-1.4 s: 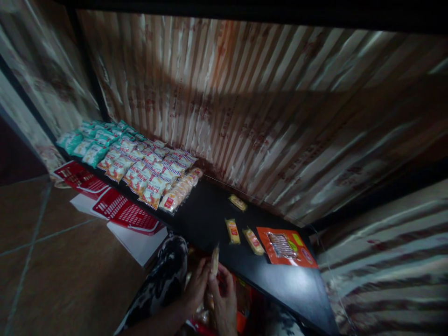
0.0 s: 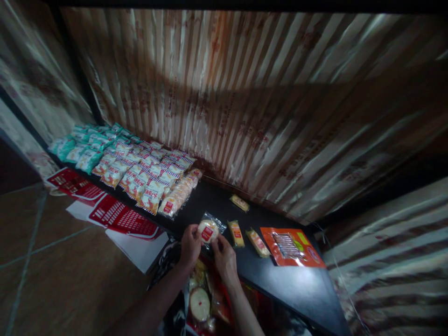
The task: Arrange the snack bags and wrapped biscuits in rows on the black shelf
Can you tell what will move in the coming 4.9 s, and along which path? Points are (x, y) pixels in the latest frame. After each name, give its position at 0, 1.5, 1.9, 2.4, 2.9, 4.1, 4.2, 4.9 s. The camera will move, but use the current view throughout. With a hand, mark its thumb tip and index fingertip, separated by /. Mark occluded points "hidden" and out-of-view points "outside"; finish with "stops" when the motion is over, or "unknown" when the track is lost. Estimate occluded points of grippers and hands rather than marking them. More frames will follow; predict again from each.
round wrapped biscuit with red label: (209, 231) (213, 189) (209, 184) (208, 180) stops
left hand: (198, 231)/(200, 228) (205, 196)/(205, 191) (206, 192)/(205, 185) (207, 189)/(207, 184) stops
right hand: (214, 238)/(212, 235) (212, 201)/(216, 199) (210, 193)/(214, 191) (209, 189)/(214, 187) (209, 188)/(212, 186) unknown

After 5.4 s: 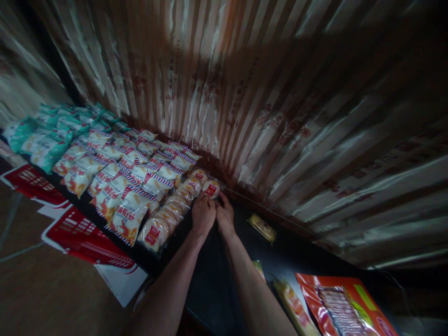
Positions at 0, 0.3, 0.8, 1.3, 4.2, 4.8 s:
left hand: (208, 199)/(213, 197) (209, 200)/(212, 197) (212, 204)/(216, 198) (233, 265)/(245, 264) unknown

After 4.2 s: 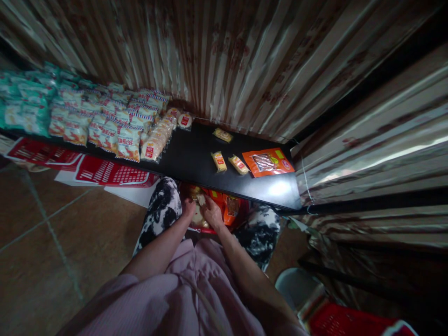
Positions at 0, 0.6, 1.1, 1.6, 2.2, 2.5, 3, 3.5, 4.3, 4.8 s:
round wrapped biscuit with red label: (200, 200) (202, 200) (201, 203) (205, 205) (210, 195) (206, 187) (203, 176) (200, 174) (203, 178) (204, 177)
right hand: (205, 207)/(204, 196) (205, 208)/(204, 195) (202, 209)/(203, 197) (205, 206)/(211, 195) (216, 197)/(217, 190) (213, 188)/(212, 185) (207, 176)/(206, 175) (203, 175)/(203, 172) (209, 181)/(210, 176) (210, 179)/(211, 174)

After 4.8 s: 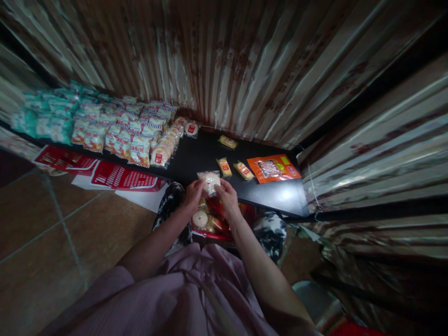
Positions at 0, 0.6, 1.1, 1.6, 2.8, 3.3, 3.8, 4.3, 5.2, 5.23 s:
round wrapped biscuit with red label: (209, 182) (211, 179) (212, 178) (209, 178) (211, 182) (208, 180) (208, 178) (203, 171) (198, 155) (198, 155)
left hand: (206, 179)/(206, 183) (203, 180)/(204, 181) (205, 180)/(203, 179) (194, 177)/(202, 178) (204, 185)/(201, 179) (203, 187)/(200, 179) (201, 184)/(199, 177) (194, 175)/(195, 170) (191, 162)/(190, 155) (191, 161)/(190, 154)
right hand: (215, 185)/(216, 180) (215, 181)/(217, 175) (216, 180)/(218, 174) (215, 183)/(214, 177) (215, 185)/(223, 175) (215, 184)/(214, 179) (214, 182)/(213, 177) (207, 173)/(207, 173) (200, 161)/(204, 156) (200, 161)/(204, 155)

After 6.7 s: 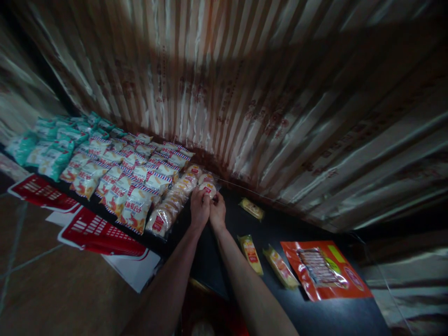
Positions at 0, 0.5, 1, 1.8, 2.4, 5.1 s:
left hand: (205, 195)/(207, 191) (206, 196)/(208, 189) (208, 195)/(213, 192) (205, 194)/(211, 191) (206, 194)/(213, 192) (200, 328)/(203, 308)
right hand: (210, 199)/(213, 191) (209, 196)/(212, 189) (208, 195)/(212, 188) (209, 197)/(210, 191) (209, 198)/(208, 192) (210, 322)/(204, 310)

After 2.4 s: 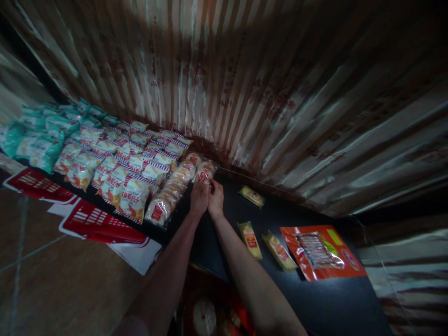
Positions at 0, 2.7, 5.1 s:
round wrapped biscuit with red label: (204, 315) (206, 308) (216, 310)
left hand: (206, 182)/(213, 180) (202, 305)/(204, 288) (213, 310)/(210, 307)
right hand: (209, 186)/(208, 180) (211, 300)/(206, 290) (214, 327)/(212, 313)

